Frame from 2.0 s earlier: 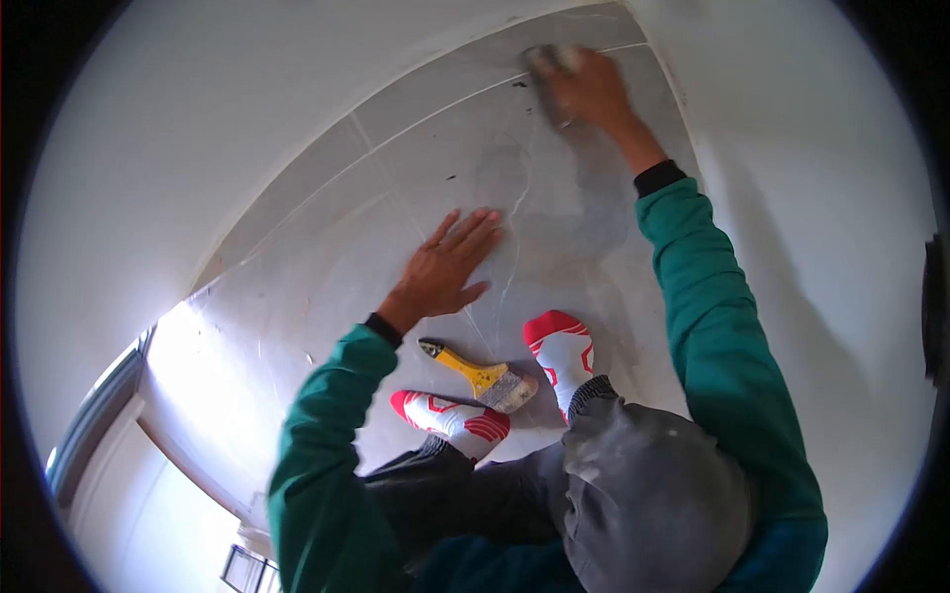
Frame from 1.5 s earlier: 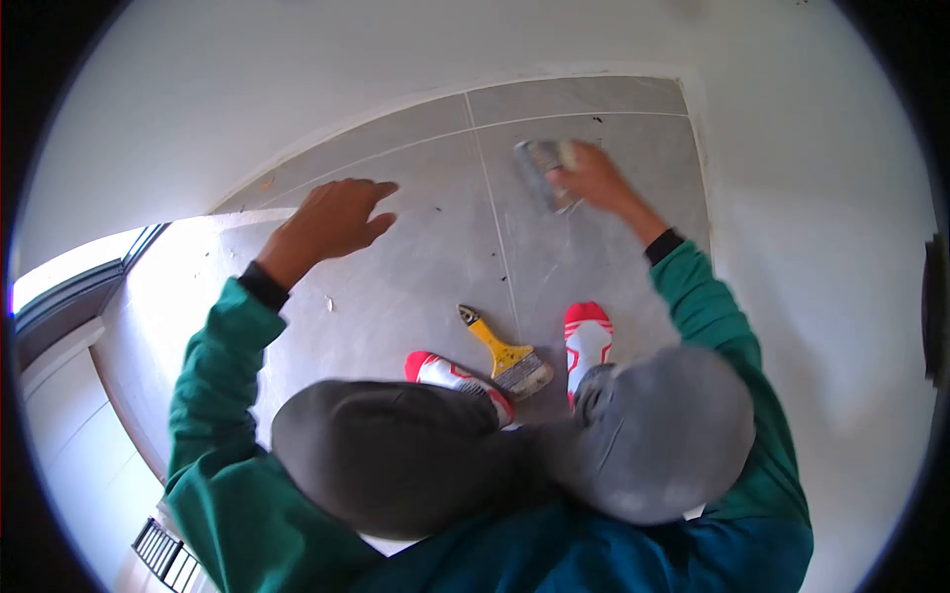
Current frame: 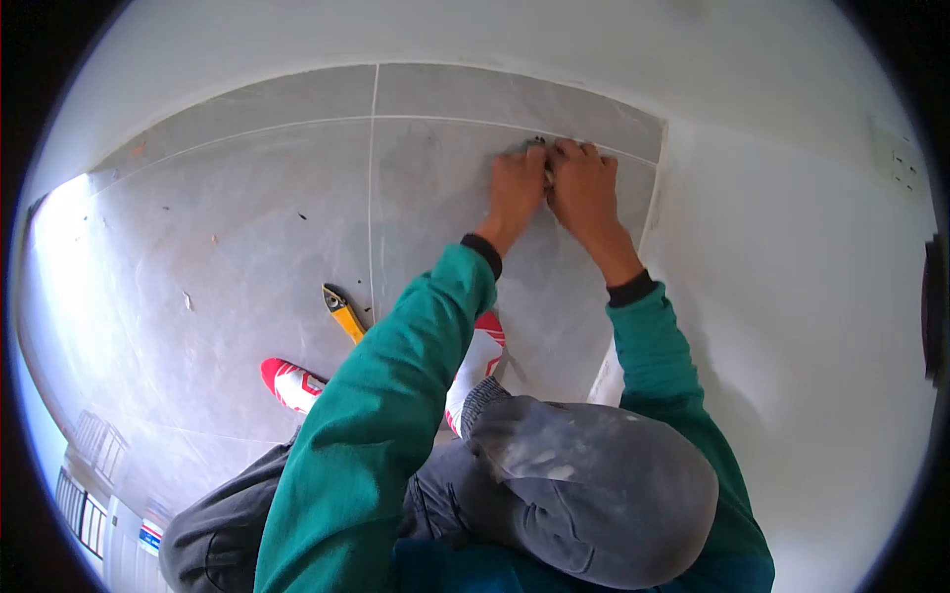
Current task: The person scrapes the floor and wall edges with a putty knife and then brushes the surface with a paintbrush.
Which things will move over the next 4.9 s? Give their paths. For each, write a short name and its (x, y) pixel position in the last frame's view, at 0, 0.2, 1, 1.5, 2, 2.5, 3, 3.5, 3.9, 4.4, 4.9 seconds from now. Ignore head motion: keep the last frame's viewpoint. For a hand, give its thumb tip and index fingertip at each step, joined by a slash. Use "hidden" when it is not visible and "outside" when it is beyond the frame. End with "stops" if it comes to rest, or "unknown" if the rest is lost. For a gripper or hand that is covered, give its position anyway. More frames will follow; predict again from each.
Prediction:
metal putty knife: (549, 169) (549, 167) (554, 167) (566, 166) (550, 172) (565, 185) (566, 184) (564, 173) (564, 172) (569, 229) (569, 154)
left hand: (541, 157)/(544, 170) (542, 158)/(544, 164) (557, 158)/(557, 158) (556, 153)/(556, 153) (556, 174)/(546, 162) (556, 167)/(561, 175) (563, 180)/(562, 172) (561, 172)/(562, 169) (559, 172)/(561, 167) (538, 190)/(545, 201) (449, 163)/(456, 156)
right hand: (559, 185)/(549, 161) (559, 179)/(550, 159) (561, 180)/(557, 159) (559, 167)/(559, 152) (541, 186)/(540, 153) (563, 199)/(561, 166) (565, 194)/(562, 165) (563, 187)/(561, 161) (567, 187)/(559, 158) (563, 222)/(572, 214) (572, 142)/(587, 147)

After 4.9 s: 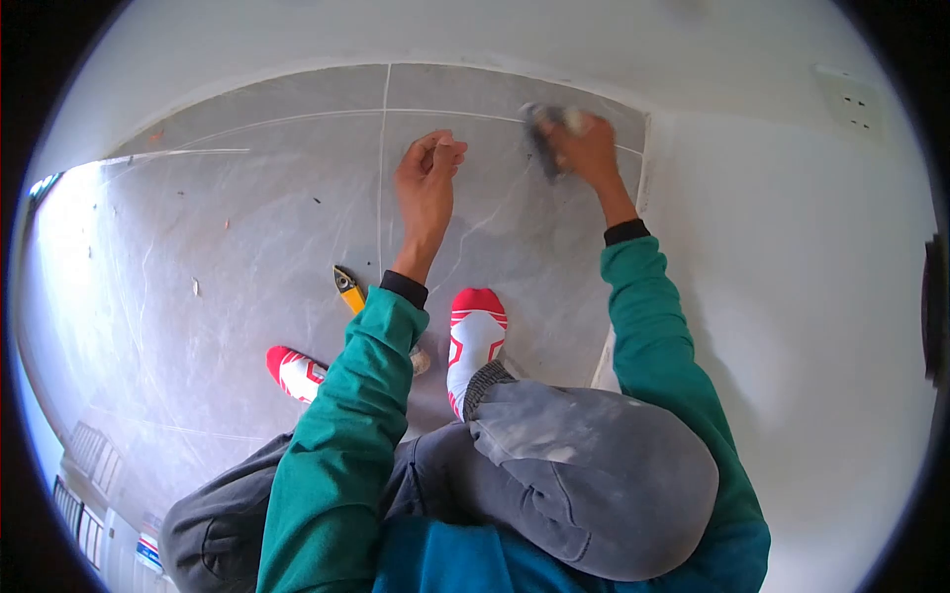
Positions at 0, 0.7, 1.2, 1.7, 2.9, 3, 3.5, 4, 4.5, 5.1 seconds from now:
metal putty knife: (549, 136) (561, 155) (551, 141) (546, 138) (567, 156) (572, 165) (552, 164) (570, 214) (547, 169) (547, 163)
left hand: (446, 138)/(451, 135) (577, 192)/(547, 154) (570, 178)/(539, 141) (565, 172)/(537, 143) (530, 187)/(536, 188) (530, 198)/(532, 196) (507, 205)/(509, 198) (589, 263)/(567, 217) (561, 198)/(535, 163) (565, 203)/(532, 163)
right hand: (551, 125)/(565, 131) (560, 154)/(556, 162) (547, 138)/(546, 150) (543, 141)/(543, 151) (572, 155)/(571, 145) (577, 149)/(579, 144) (542, 158)/(562, 160) (577, 213)/(570, 214) (546, 165)/(539, 170) (544, 163)/(538, 172)

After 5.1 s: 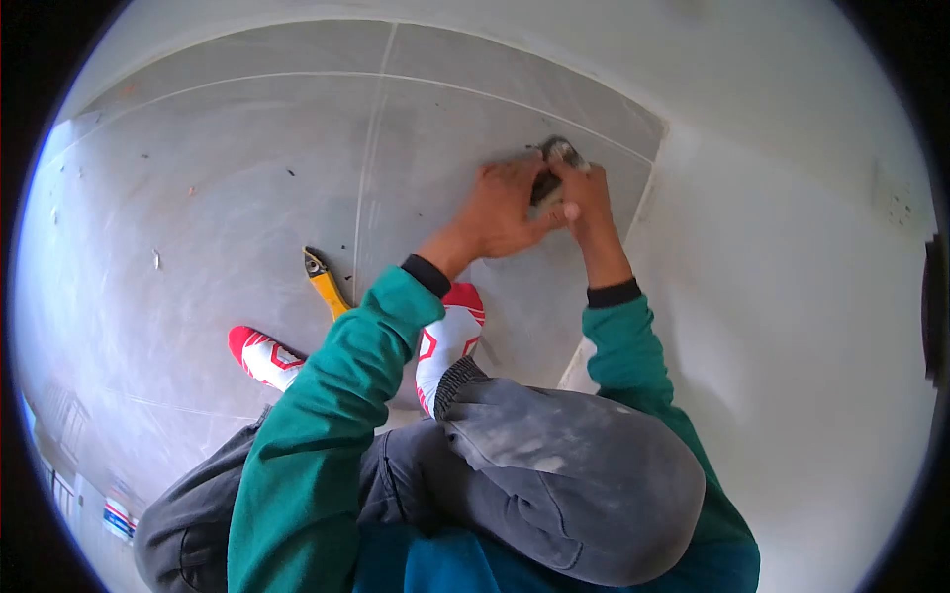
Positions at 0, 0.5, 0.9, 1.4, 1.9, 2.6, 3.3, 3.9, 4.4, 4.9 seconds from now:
metal putty knife: (557, 163) (555, 163) (553, 166) (609, 188) (498, 214) (423, 227) (479, 233) (583, 213) (583, 219) (576, 243)
left hand: (571, 216)/(540, 160) (574, 219)/(542, 170) (573, 217)/(541, 163) (542, 187)/(542, 134) (466, 229)/(475, 214) (457, 150)/(487, 133) (493, 204)/(507, 189) (470, 209)/(484, 197) (491, 224)/(491, 210) (504, 219)/(503, 218)
right hand: (552, 161)/(544, 168) (551, 162)/(545, 168) (552, 160)/(545, 162) (614, 181)/(612, 183) (507, 179)/(526, 172) (431, 223)/(442, 215) (487, 219)/(495, 221) (595, 204)/(608, 201) (579, 221)/(586, 215) (572, 256)/(574, 235)

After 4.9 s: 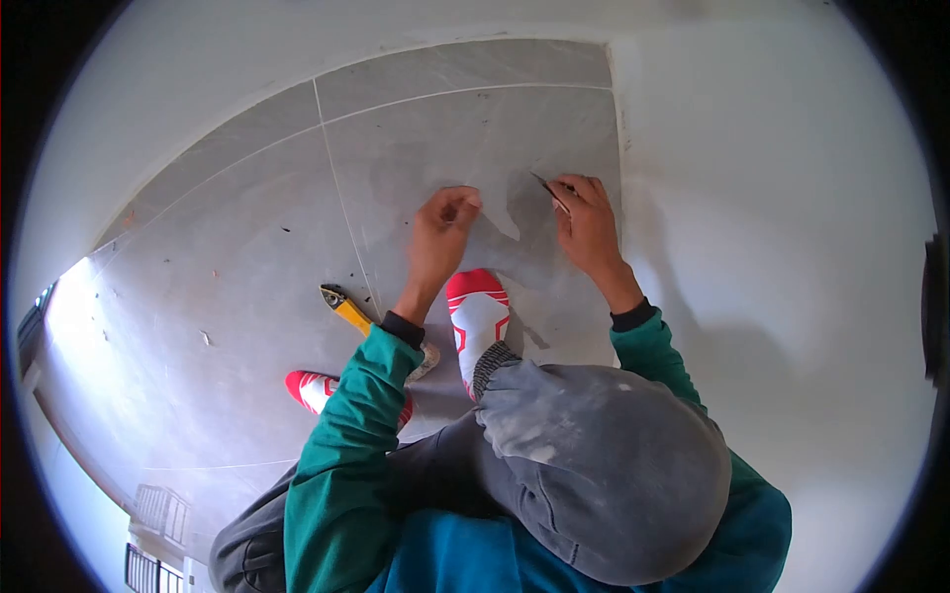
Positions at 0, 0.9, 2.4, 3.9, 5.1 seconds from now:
metal putty knife: (555, 194) (540, 177) (524, 145) (505, 107) (511, 163)
left hand: (472, 198)/(475, 198) (491, 209)/(496, 206) (518, 181)/(500, 145) (520, 130)/(497, 107) (487, 126)/(475, 77)
right hand: (557, 208)/(550, 188) (546, 192)/(539, 167) (526, 139)/(523, 146) (487, 103)/(469, 108) (508, 155)/(503, 147)

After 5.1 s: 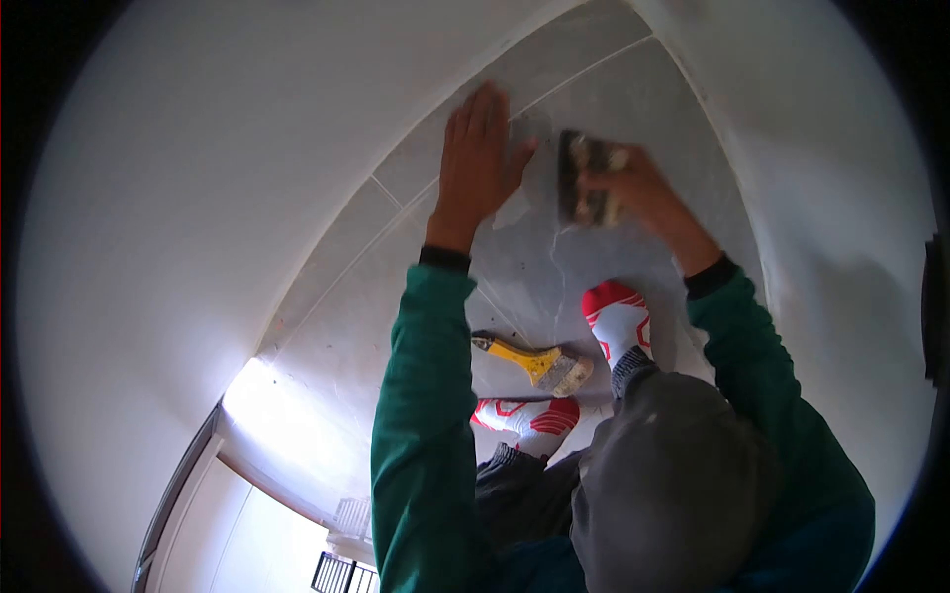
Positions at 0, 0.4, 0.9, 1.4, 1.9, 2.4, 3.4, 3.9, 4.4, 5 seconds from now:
metal putty knife: (588, 179) (561, 95) (570, 165) (566, 131) (574, 174) (569, 159) (569, 161) (605, 114) (603, 150) (594, 149)
left hand: (545, 156)/(507, 108) (560, 271)/(562, 233) (561, 208)/(540, 178) (589, 193)/(564, 162) (549, 166)/(582, 159) (556, 154)/(580, 146) (552, 156)/(576, 149) (632, 226)/(604, 177) (637, 207)/(597, 164) (626, 207)/(588, 163)
right hand: (580, 175)/(575, 162) (552, 95)/(559, 73) (560, 165)/(561, 141) (555, 129)/(563, 101) (595, 178)/(564, 161) (596, 161)/(553, 153) (581, 163)/(545, 153) (594, 107)/(600, 95) (597, 145)/(608, 146) (585, 140)/(598, 138)

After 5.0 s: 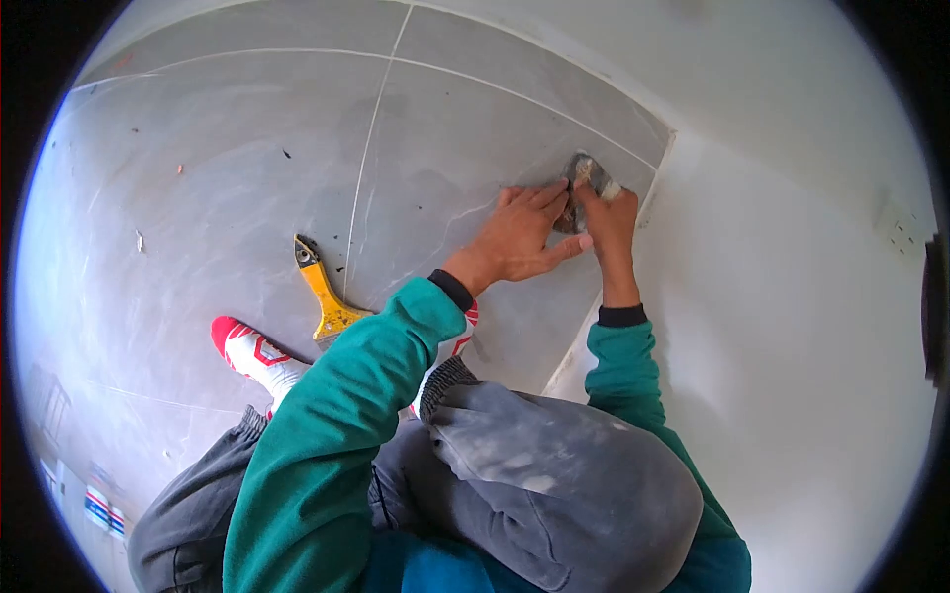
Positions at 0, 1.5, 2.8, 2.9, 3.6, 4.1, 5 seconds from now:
metal putty knife: (583, 188) (567, 171) (569, 150) (564, 148) (607, 163) (604, 155) (556, 141)
left hand: (583, 246)/(564, 190) (581, 230)/(547, 165) (560, 167)/(544, 160) (552, 171)/(539, 165) (539, 146)/(551, 118) (533, 155)/(553, 120) (514, 169)/(532, 140)
right hand: (578, 176)/(581, 183) (560, 162)/(552, 164) (574, 168)/(571, 135) (569, 166)/(565, 132) (605, 174)/(611, 158) (606, 169)/(602, 146) (569, 159)/(555, 130)

